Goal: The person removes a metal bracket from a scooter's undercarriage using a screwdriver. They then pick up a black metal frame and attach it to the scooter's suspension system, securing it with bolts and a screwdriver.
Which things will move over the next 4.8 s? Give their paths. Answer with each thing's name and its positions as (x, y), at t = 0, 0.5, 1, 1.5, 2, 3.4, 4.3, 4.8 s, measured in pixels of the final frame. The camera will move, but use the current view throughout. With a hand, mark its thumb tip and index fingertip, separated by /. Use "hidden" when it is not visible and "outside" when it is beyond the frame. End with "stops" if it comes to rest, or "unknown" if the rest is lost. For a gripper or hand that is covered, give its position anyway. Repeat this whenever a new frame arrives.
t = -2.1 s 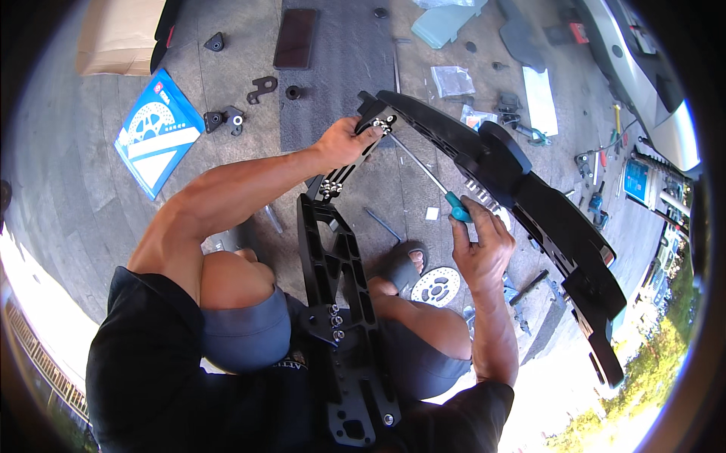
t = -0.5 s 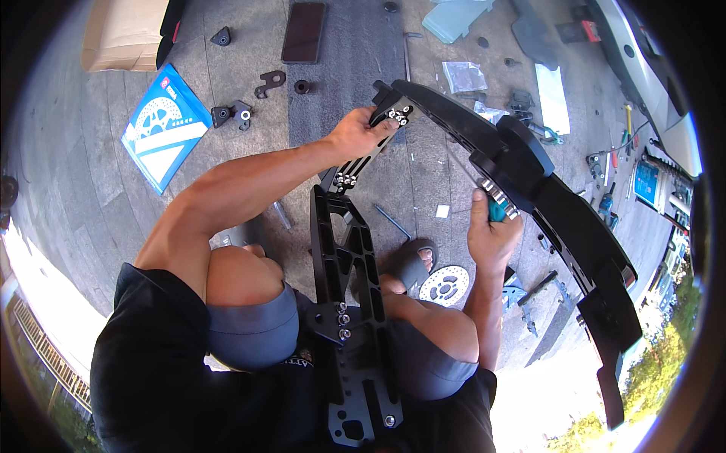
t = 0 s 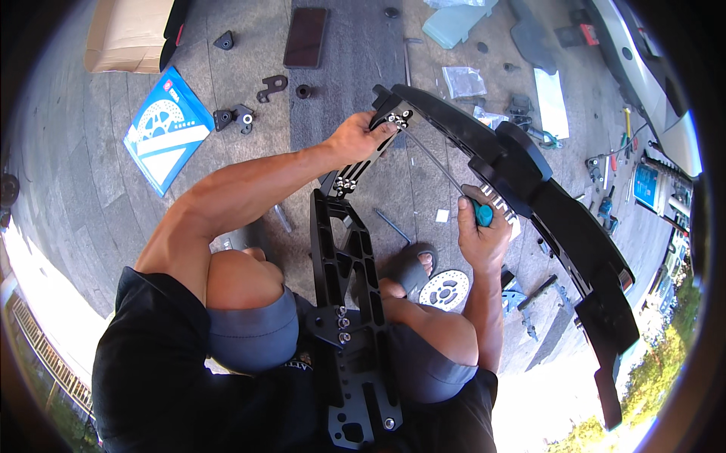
black metal swingarm frame: (395, 112) (392, 112) (390, 112) (388, 118) (386, 118) (377, 117) (375, 122) (376, 125)
teal T-handle screwdriver: (456, 185) (452, 183) (452, 181) (448, 183) (442, 188) (430, 174) (435, 183) (431, 187)
left hand: (397, 124)/(392, 135) (391, 126)/(389, 130) (392, 127)/(388, 131) (390, 132)/(384, 136) (389, 132)/(382, 136) (373, 139)/(372, 132) (372, 142)/(367, 140) (374, 144)/(371, 139)
right hand: (463, 201)/(469, 190) (465, 208)/(486, 202) (472, 215)/(478, 209) (470, 207)/(461, 216) (469, 221)/(478, 202) (437, 202)/(433, 180) (446, 204)/(445, 182) (443, 220)/(438, 192)

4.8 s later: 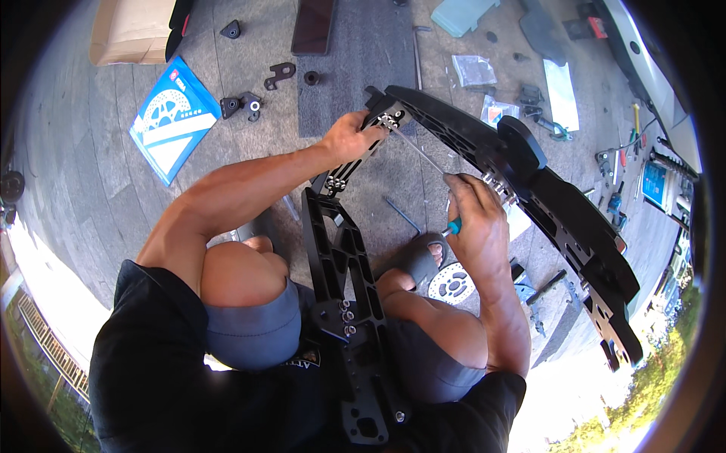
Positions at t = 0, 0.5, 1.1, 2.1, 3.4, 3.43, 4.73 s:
left hand: (384, 130)/(380, 126) (384, 130)/(378, 123) (384, 134)/(378, 126) (379, 137)/(374, 132) (387, 130)/(378, 126) (387, 130)/(378, 126) (372, 142)/(370, 131)
right hand: (455, 207)/(450, 177) (461, 200)/(459, 175) (465, 222)/(447, 190) (469, 216)/(459, 197) (469, 208)/(469, 187) stops

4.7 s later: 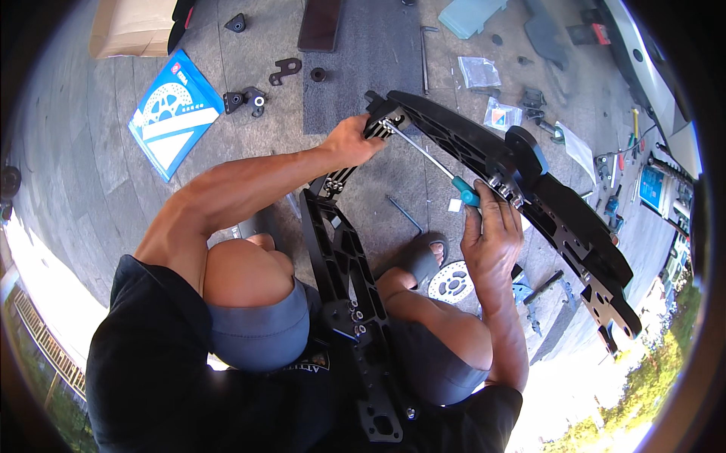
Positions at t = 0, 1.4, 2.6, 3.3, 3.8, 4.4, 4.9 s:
teal T-handle screwdriver: (447, 173) (450, 155) (436, 128) (447, 136) (469, 148) (481, 157) (480, 145)
left hand: (377, 141)/(375, 129) (390, 140)/(385, 139) (389, 142)/(386, 145) (392, 141)/(389, 144) stops
right hand: (473, 207)/(480, 188) (471, 172)/(475, 166) (460, 129)/(466, 134) (469, 136)/(483, 140) (509, 150)/(510, 147) (483, 169)/(485, 157) (501, 135)/(501, 121)

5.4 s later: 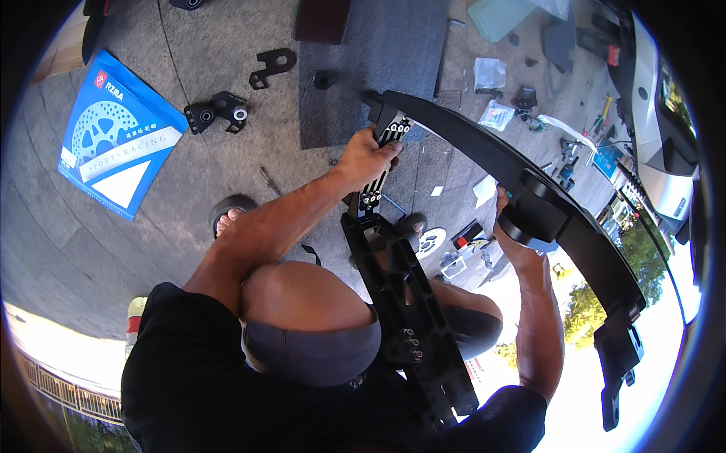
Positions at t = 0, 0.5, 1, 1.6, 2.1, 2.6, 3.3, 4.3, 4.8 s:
black metal swingarm frame: (392, 123) (394, 124) (396, 125) (396, 126) (403, 125) (456, 158) (464, 168) (440, 187) (442, 185)
teal T-handle screwdriver: (504, 198) (500, 190) (502, 191) (503, 192) (490, 168) (527, 220) (534, 238) (501, 248) (498, 261)
left hand: (401, 143)/(395, 142) (402, 144)/(397, 144) (403, 146)/(397, 146) (405, 148)/(399, 150) (411, 149)/(405, 155) (434, 190)/(429, 170) (437, 201)/(437, 140) (416, 211)/(421, 159) (418, 212)/(424, 160)
right hand: (505, 193)/(505, 185) (497, 202)/(508, 177) (494, 210)/(499, 186) (510, 205)/(519, 196) (505, 187)/(529, 173) (533, 243)/(534, 238) (535, 258)/(536, 253) (510, 284)/(514, 269) (509, 299)/(509, 279)

